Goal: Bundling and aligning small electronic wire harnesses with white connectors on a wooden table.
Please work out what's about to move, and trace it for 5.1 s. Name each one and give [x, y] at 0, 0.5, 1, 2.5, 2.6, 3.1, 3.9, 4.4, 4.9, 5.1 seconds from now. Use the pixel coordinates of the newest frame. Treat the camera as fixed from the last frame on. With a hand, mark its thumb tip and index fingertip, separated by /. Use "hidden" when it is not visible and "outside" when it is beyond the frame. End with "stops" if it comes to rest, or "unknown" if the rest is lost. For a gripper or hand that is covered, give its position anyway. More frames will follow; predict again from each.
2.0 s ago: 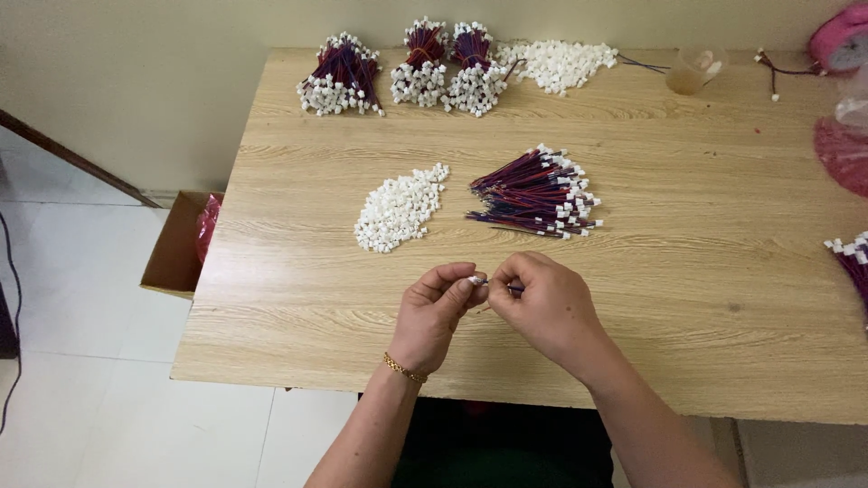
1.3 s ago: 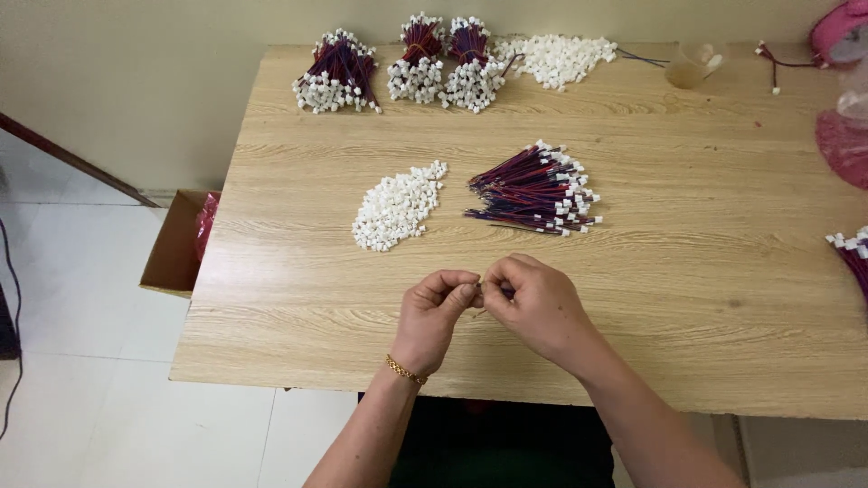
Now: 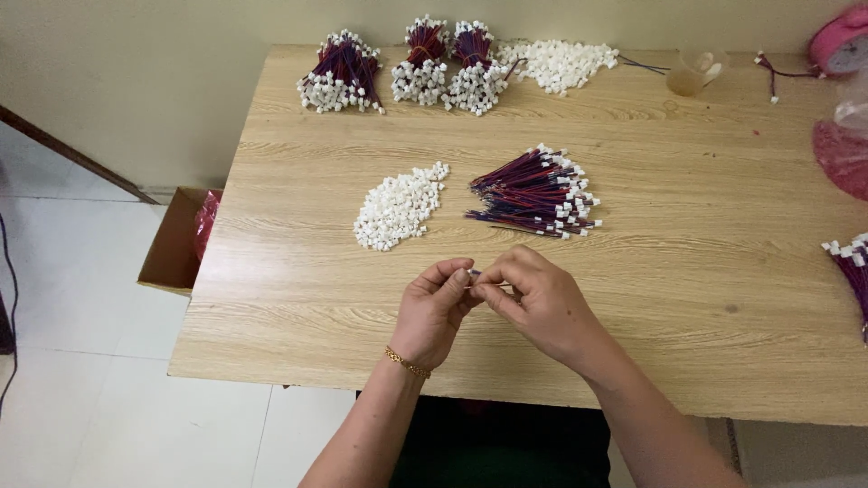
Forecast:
red and blue wire harness: hidden hidden hidden [523, 256] [521, 258] [501, 255] [496, 275] [494, 273] [502, 276] [504, 275]
small white connector: [471, 272] [472, 273] [480, 274] hidden hidden hidden hidden hidden [453, 274] [453, 274]
left hand: [462, 273]/[469, 264] [465, 275]/[470, 266] [472, 277]/[475, 266] [518, 261]/[524, 246] [512, 263]/[519, 256] [462, 268]/[466, 270] [456, 268]/[466, 266] [463, 274]/[465, 277] [421, 250]/[417, 235] [419, 239]/[418, 231]
right hand: [481, 288]/[481, 287] [488, 277]/[495, 284] [486, 275]/[492, 280] [531, 261]/[525, 249] [530, 261]/[524, 249] [543, 243]/[542, 229] [491, 279]/[491, 282] [486, 276]/[482, 269] [486, 277]/[486, 279] [487, 278]/[487, 279]

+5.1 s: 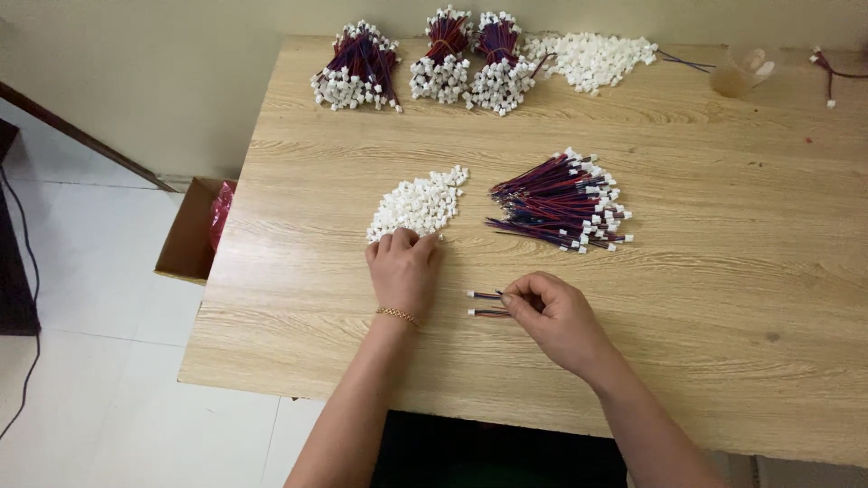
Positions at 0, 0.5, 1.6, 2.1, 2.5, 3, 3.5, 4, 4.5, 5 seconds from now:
red and blue wire harness: [526, 298] [524, 298] [523, 315] [521, 313] [523, 316] [525, 313] [524, 310] [521, 307] stops
small white connector: hidden hidden [480, 301] [484, 305] [491, 309] [498, 306] [493, 303] [490, 295] [484, 297] [483, 298]
left hand: [435, 249]/[434, 241] [442, 248]/[436, 239] [475, 306]/[477, 294] [478, 308]/[482, 297] [486, 311]/[488, 300] [493, 309]/[495, 298] [490, 308]/[492, 297] [481, 302]/[486, 292] stops
right hand: [508, 301]/[507, 302] [504, 297]/[501, 299] [504, 322]/[509, 323] [501, 322]/[507, 324] [503, 320]/[511, 326] [506, 315]/[512, 320] [504, 315]/[506, 320] [500, 312]/[498, 307] [494, 309]/[502, 312] [501, 307]/[510, 312]

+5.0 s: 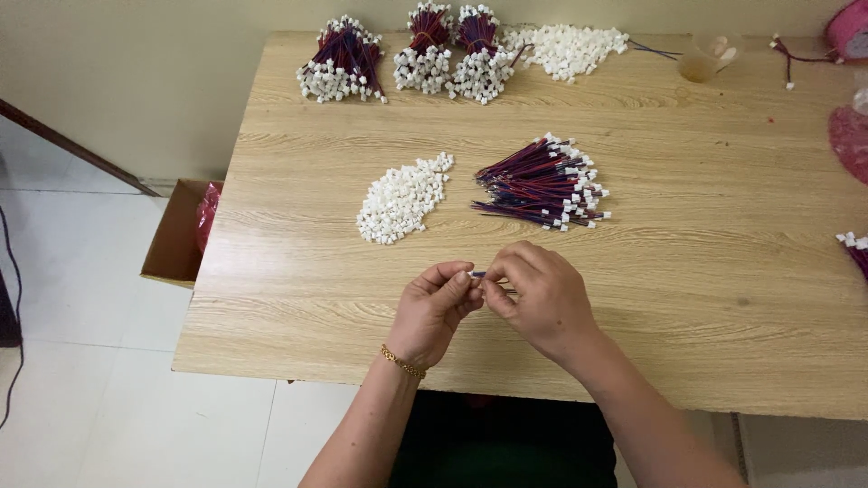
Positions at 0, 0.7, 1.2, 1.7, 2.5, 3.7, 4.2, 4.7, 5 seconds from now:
red and blue wire harness: hidden hidden hidden [526, 220] [517, 261] [496, 277] stops
left hand: [464, 275]/[470, 268] [471, 279]/[473, 270] [457, 280]/[455, 268] [458, 280]/[456, 269] [517, 279]/[510, 237] [466, 273]/[470, 262] [468, 276]/[473, 276] [457, 275]/[463, 283] [465, 282]/[465, 288]
right hand: [487, 278]/[496, 282] [485, 278]/[492, 285] [567, 236]/[573, 226] [566, 238]/[572, 234] [552, 264]/[547, 253] [499, 281]/[498, 281] [497, 283]/[495, 288] [487, 283]/[485, 276] [484, 285]/[482, 285]

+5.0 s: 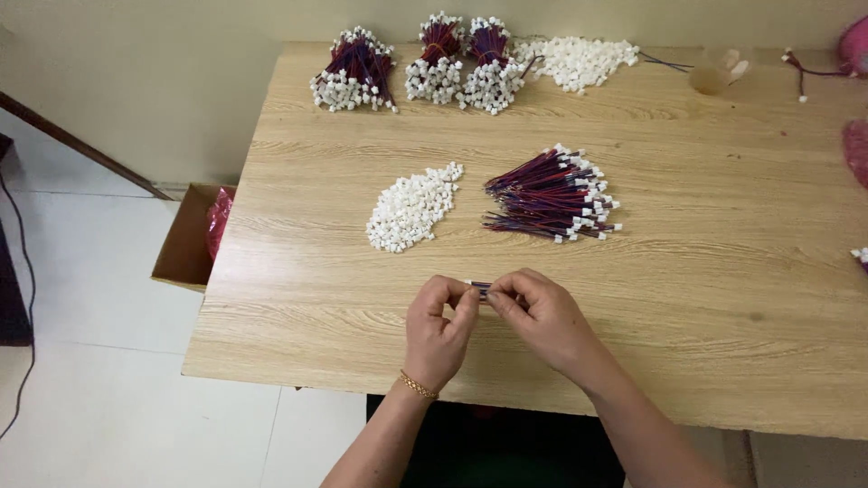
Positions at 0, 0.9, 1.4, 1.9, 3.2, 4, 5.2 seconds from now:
red and blue wire harness: [505, 293] [510, 262] [509, 273] stops
small white connector: hidden hidden [471, 266] [474, 271] [490, 276] [489, 271] [481, 268]
left hand: [473, 290]/[474, 296] [456, 246]/[458, 240] [462, 263]/[474, 257] [465, 266]/[477, 260] [483, 273]/[491, 269] [482, 267]/[488, 264] [470, 263]/[479, 261]
right hand: [493, 294]/[491, 294] [495, 265]/[495, 269] [490, 273]/[496, 276] [494, 276]/[499, 278] [497, 280]/[504, 287] [496, 274]/[501, 278] [499, 269]/[507, 276]

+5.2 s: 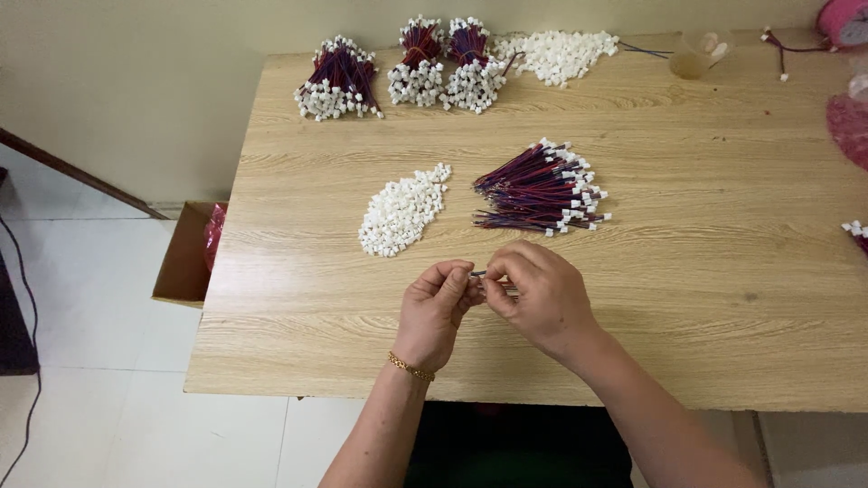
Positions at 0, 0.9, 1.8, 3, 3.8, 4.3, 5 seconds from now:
red and blue wire harness: hidden hidden [522, 226] [510, 279] [511, 265] [492, 284] [503, 283]
left hand: [460, 269]/[469, 266] [470, 277]/[476, 272] [462, 285]/[464, 278] [505, 277]/[512, 279] [469, 282]/[474, 286] [484, 289]/[488, 294] [477, 279]/[483, 279]
right hand: [487, 274]/[495, 282] [485, 280]/[494, 286] [560, 237]/[563, 222] [512, 282]/[506, 271] [552, 243]/[548, 246] [496, 283]/[498, 280] [503, 281]/[505, 287]

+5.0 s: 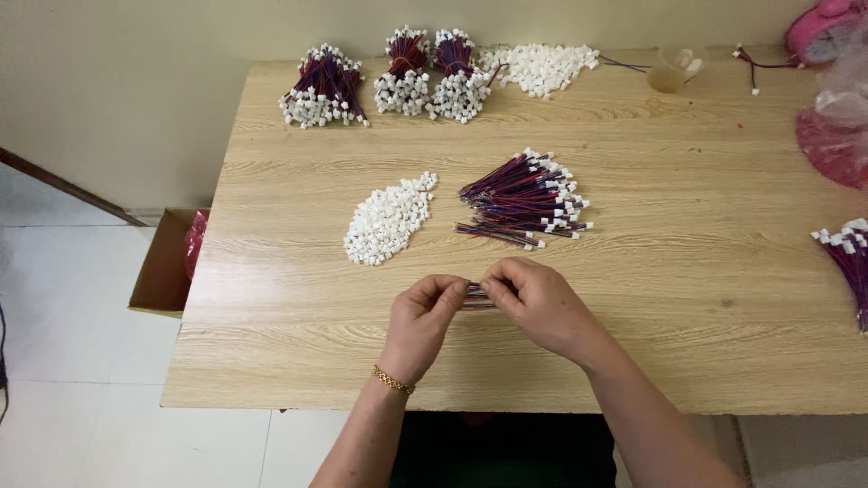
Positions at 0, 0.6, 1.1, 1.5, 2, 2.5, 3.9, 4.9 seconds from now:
left hand: [461, 283]/[467, 283] [463, 292]/[464, 293] [402, 256]/[403, 243] [405, 269]/[408, 258] [419, 267]/[418, 262] [448, 282]/[453, 270] [446, 280]/[451, 271] [454, 285]/[459, 275]
right hand: [486, 284]/[489, 290] [478, 292]/[474, 291] [487, 284]/[488, 288] [483, 287]/[482, 290] [479, 291]/[479, 293] [474, 293]/[476, 295] [463, 291]/[459, 286] [476, 288]/[484, 291]

